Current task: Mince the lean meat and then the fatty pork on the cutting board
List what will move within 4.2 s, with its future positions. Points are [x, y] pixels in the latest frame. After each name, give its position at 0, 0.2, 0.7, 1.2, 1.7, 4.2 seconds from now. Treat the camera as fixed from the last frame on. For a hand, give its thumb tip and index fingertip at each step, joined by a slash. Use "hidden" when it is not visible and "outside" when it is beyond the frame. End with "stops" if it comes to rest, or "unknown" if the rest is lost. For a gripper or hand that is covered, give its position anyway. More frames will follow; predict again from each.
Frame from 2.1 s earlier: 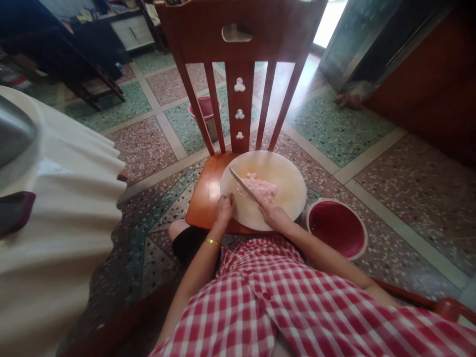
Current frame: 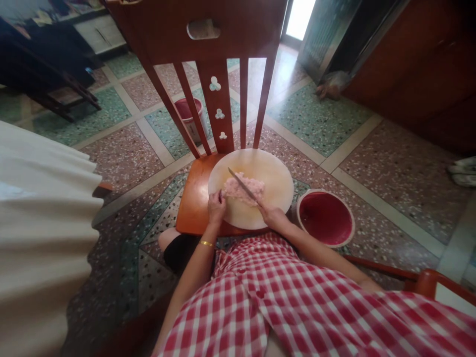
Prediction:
steel cleaver: [245, 187] [245, 169] [252, 187] [255, 181] [259, 168] [265, 213]
left hand: [222, 197]/[221, 190] [220, 195]/[219, 188] [223, 198]/[223, 192] [223, 198]/[223, 192] [223, 198]/[222, 191] [217, 188]/[214, 186]
right hand: [261, 207]/[256, 192] [265, 202]/[261, 186] [266, 205]/[261, 190] [271, 203]/[266, 189] [274, 202]/[271, 185] [291, 214]/[289, 211]

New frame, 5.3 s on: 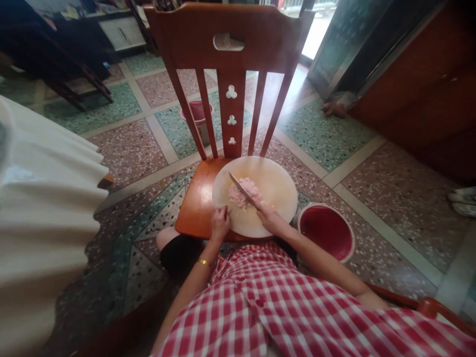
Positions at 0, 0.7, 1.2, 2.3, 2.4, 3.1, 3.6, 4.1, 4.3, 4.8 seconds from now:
steel cleaver: [245, 191] [251, 186] [251, 172] [258, 172] [252, 176] [255, 179] [254, 184] [246, 179] [245, 199] [248, 183]
left hand: [227, 212]/[228, 206] [228, 211]/[228, 205] [228, 212]/[228, 205] [223, 206]/[222, 202] stops
right hand: [257, 211]/[252, 196] [262, 204]/[259, 190] [265, 203]/[262, 187] [275, 178]/[277, 179] [269, 176]/[271, 175] [275, 178]/[278, 177] [282, 196]/[280, 194] [265, 211]/[259, 194] [262, 216]/[255, 201] [266, 213]/[261, 198]

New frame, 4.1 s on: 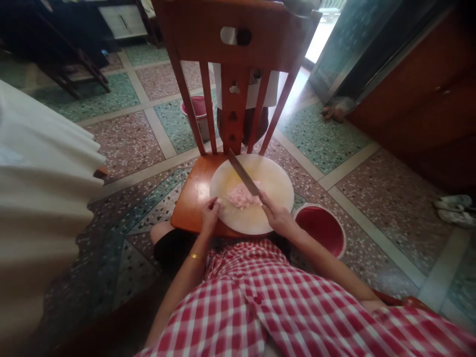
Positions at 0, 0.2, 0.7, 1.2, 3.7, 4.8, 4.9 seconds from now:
steel cleaver: [245, 177] [243, 196] [247, 181] [246, 188] [249, 193] [265, 170] [266, 172]
right hand: [262, 209]/[258, 192] [259, 214]/[253, 199] [264, 211]/[259, 196] [264, 213]/[259, 199] [263, 208]/[258, 194] [282, 201]/[279, 187] [282, 202]/[279, 187]

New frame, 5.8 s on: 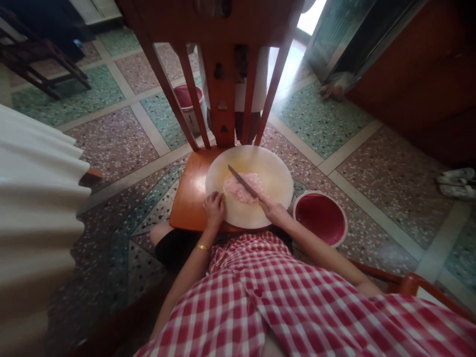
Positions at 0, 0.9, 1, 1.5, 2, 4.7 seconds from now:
steel cleaver: [245, 184] [251, 162] [256, 162] [256, 179] [260, 161] hidden
right hand: [263, 202]/[258, 188] [268, 195]/[263, 181] [269, 194]/[266, 179] [270, 195]/[266, 183] [275, 190]/[271, 177] unknown

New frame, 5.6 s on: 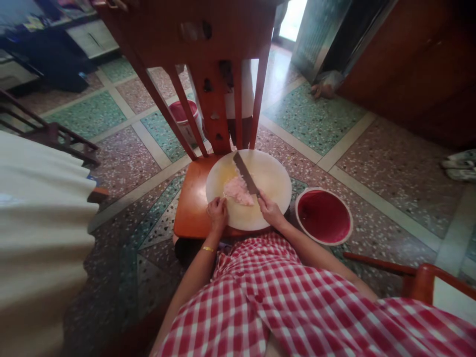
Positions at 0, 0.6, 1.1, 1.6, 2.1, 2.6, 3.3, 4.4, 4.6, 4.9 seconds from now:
steel cleaver: hidden [234, 176] [236, 172] [247, 206] [240, 197] [239, 193] [239, 188] [247, 184] [243, 162] [242, 162]
left hand: [223, 206]/[225, 200] [223, 206]/[225, 201] [223, 206]/[225, 201] [221, 206]/[223, 200] [213, 202]/[212, 197] [234, 209]/[237, 204] stops

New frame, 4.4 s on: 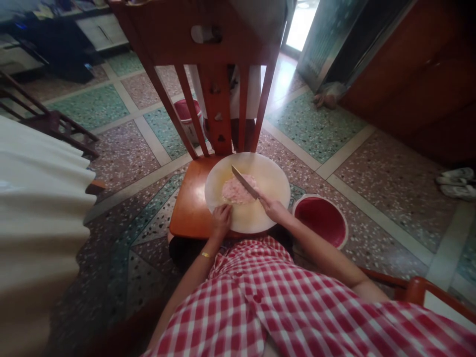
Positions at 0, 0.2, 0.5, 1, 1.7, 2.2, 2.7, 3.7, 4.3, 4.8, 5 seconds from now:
steel cleaver: [247, 184] [245, 162] [244, 162] [241, 189] [236, 196] [235, 190] [223, 189] [228, 181] [233, 190] [234, 194] [232, 202]
right hand: [261, 199]/[256, 187] [263, 195]/[258, 181] [263, 197]/[258, 183] [257, 205]/[251, 192] [249, 210]/[244, 197] [250, 208]/[245, 196] [246, 213]/[240, 201] [248, 206]/[242, 193] [248, 205]/[242, 193] [256, 214]/[249, 203] [251, 218]/[244, 209]

